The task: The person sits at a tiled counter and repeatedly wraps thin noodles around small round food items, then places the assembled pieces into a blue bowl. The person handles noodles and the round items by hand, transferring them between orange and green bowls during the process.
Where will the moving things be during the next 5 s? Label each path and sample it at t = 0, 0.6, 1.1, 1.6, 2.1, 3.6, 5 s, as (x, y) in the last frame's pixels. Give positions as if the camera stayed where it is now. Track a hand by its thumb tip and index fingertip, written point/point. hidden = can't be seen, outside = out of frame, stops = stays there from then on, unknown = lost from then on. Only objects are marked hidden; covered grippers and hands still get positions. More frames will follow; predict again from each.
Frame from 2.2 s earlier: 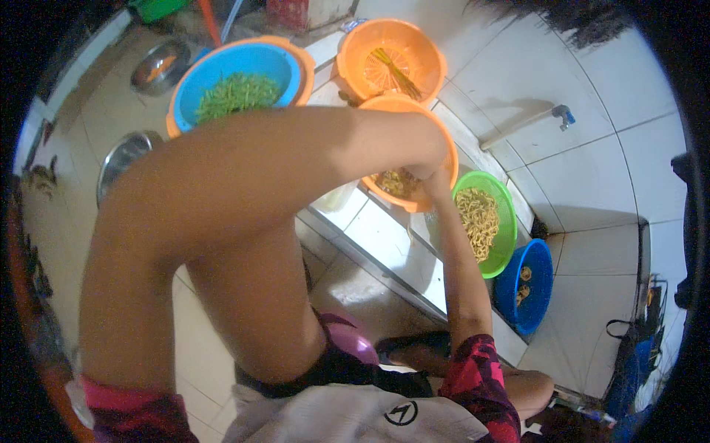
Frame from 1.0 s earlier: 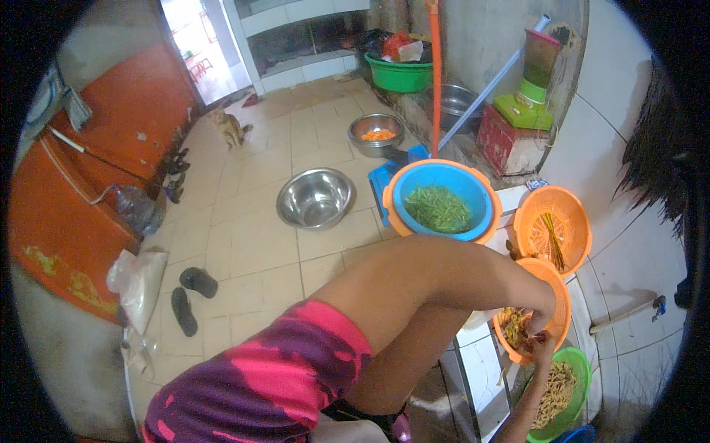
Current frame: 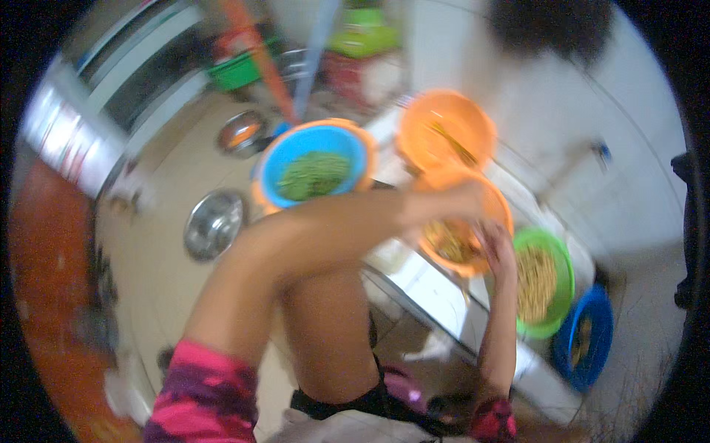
yellowish-brown round food piece: hidden (497, 199) (499, 226) (489, 236) (500, 239) (501, 223) (520, 239)
left hand: (486, 222)/(477, 211) (492, 188)/(491, 185) (502, 218)/(500, 219) (482, 228)/(482, 223) (496, 223)/(493, 216) (507, 225)/(504, 220) (516, 228)/(513, 234)
right hand: (487, 223)/(482, 216) (500, 206)/(507, 198) (497, 235)/(508, 227) (489, 241)/(496, 233) (505, 237)/(509, 232) (498, 234)/(504, 218) (532, 254)/(539, 243)

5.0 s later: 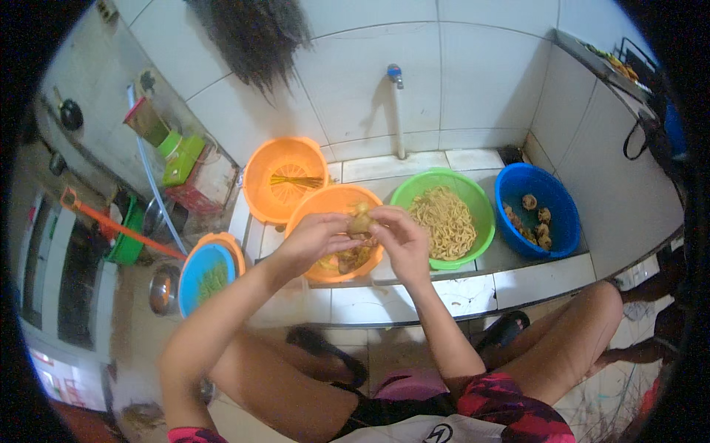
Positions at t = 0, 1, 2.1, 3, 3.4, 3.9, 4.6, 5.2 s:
yellowish-brown round food piece: (359, 223) (359, 229) (363, 243) (366, 224) (367, 224) (364, 223) (346, 204) (330, 194)
tangled pale noodle strand: hidden hidden hidden (467, 190) (482, 118) (453, 164) (462, 213) hidden
left hand: (348, 218)/(360, 220) (357, 241)/(357, 226) (363, 258)/(363, 225) (371, 235)/(370, 214) (372, 236)/(372, 214) (367, 232)/(365, 216) (350, 205)/(345, 194) (338, 202)/(330, 183)
right hand: (375, 226)/(374, 212) (368, 245)/(370, 223) (371, 231)/(372, 228) (464, 166)/(471, 174) (468, 90)/(474, 99) (458, 149)/(442, 137) (463, 213)/(459, 208) (325, 263)/(328, 260)

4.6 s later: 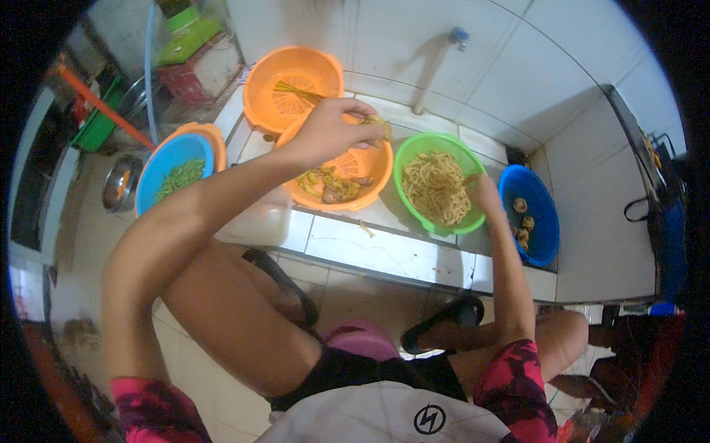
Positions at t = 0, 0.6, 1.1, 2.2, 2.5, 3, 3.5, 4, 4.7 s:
yellowish-brown round food piece: (376, 127) (368, 110) (400, 108) (416, 100) (411, 97) (365, 115) (362, 129) (375, 130) (377, 122)
long pale noodle strand: hidden hidden hidden (434, 165) (487, 126) (511, 47) (458, 197) (427, 189) (507, 92)
left hand: (383, 130)/(376, 118) (376, 121)/(369, 100) (404, 120)/(396, 94) (419, 122)/(414, 109) (417, 120)/(411, 114) (374, 124)/(369, 107) (368, 136)/(364, 118) (382, 139)/(376, 120) (382, 131)/(376, 116)
right hand: (463, 186)/(460, 180) (303, 187)/(306, 185) (201, 136)/(194, 118) (452, 165)/(452, 159) (497, 114)/(490, 114) (538, 35)/(523, 26) (464, 197)/(459, 195) (421, 193)/(428, 190) (539, 44)/(535, 49)

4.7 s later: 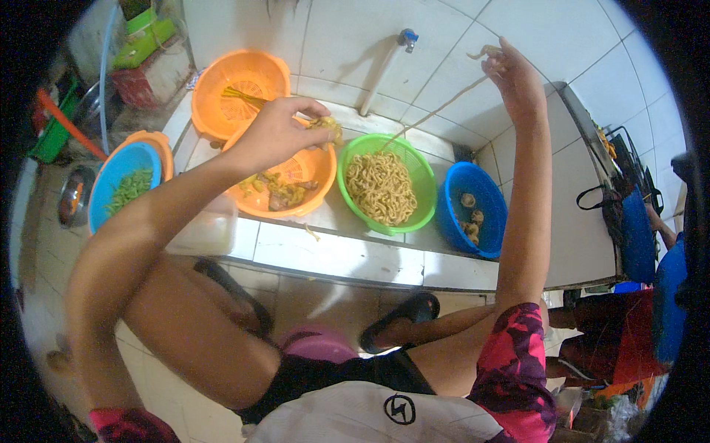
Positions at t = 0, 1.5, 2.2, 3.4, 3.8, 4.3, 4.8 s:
yellowish-brown round food piece: (326, 127) (369, 159) (357, 157) (330, 144) (343, 199) (319, 149) (348, 166)
long pale noodle strand: (460, 94) (384, 166) (366, 168) (334, 154) (358, 190) (327, 156) (344, 168)
left hand: (332, 136)/(325, 120) (368, 169)/(369, 157) (358, 163)/(355, 149) (327, 155)/(328, 133) (331, 206)/(342, 183) (317, 161)/(318, 139) (339, 173)/(339, 152)
right hand: (497, 47)/(492, 51) (391, 172)/(385, 159) (375, 174)/(382, 162) (335, 195)/(334, 183) (380, 169)/(379, 164) (327, 200)/(329, 198) (348, 179)/(342, 170)

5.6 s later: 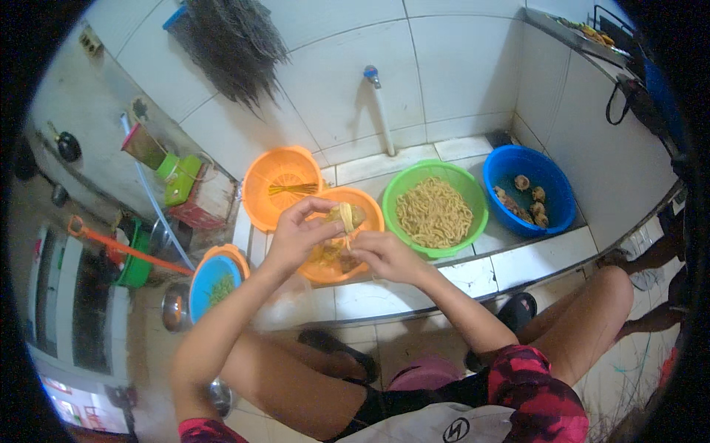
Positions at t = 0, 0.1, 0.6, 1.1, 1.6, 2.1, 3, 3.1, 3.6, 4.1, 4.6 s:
yellowish-brown round food piece: (347, 215) (336, 217) (358, 247) (348, 251) (337, 229) (349, 230) (339, 234) (344, 228) (342, 213) (342, 217) (351, 210)
long pale noodle strand: (347, 218) (342, 218) (360, 247) (355, 254) (343, 231) (347, 230) (343, 234) (348, 228) (345, 213) (343, 218) (352, 210)
left hand: (339, 229)/(337, 209) (335, 227)/(332, 210) (350, 254)/(351, 234) (339, 261)/(345, 244) (333, 244)/(339, 221) (338, 239)/(342, 216) (336, 223)/(336, 222) (337, 221)/(340, 218) (336, 209)/(344, 198) (332, 215)/(337, 206) (341, 204)/(350, 197)
right hand: (357, 252)/(351, 246) (356, 255)/(352, 251) (367, 239)/(362, 234) (368, 241)/(365, 237) (360, 263)/(356, 260) (358, 247)/(351, 244) (355, 249)/(358, 241) (359, 241)/(361, 233) (358, 229)/(358, 224) (361, 222)/(362, 216) (366, 212)/(366, 207)

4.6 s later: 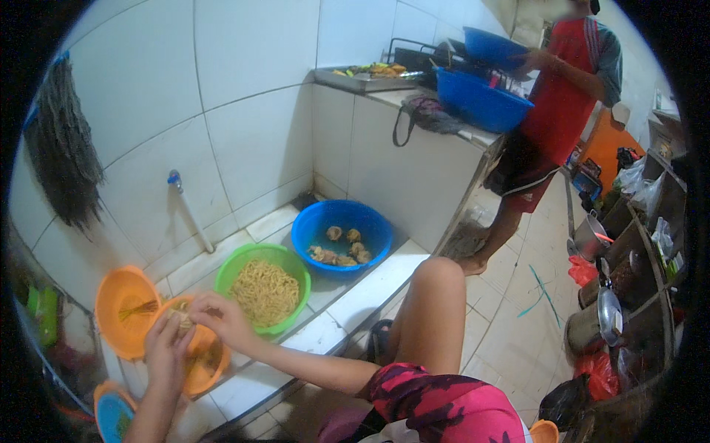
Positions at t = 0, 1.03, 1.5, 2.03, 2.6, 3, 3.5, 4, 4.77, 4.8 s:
long pale noodle strand: (184, 320) (192, 315) (191, 321) (196, 312) (195, 315) (191, 320) (184, 314) (191, 316) (185, 329) (184, 329)
right hand: (195, 318)/(194, 314) (200, 322)/(204, 313) (197, 329)/(202, 323) (200, 324)/(206, 314) (201, 325)/(203, 316) (205, 325)/(200, 315) (204, 322)/(201, 315) (205, 303)/(204, 299) (197, 336)/(196, 324) (197, 337)/(196, 326)

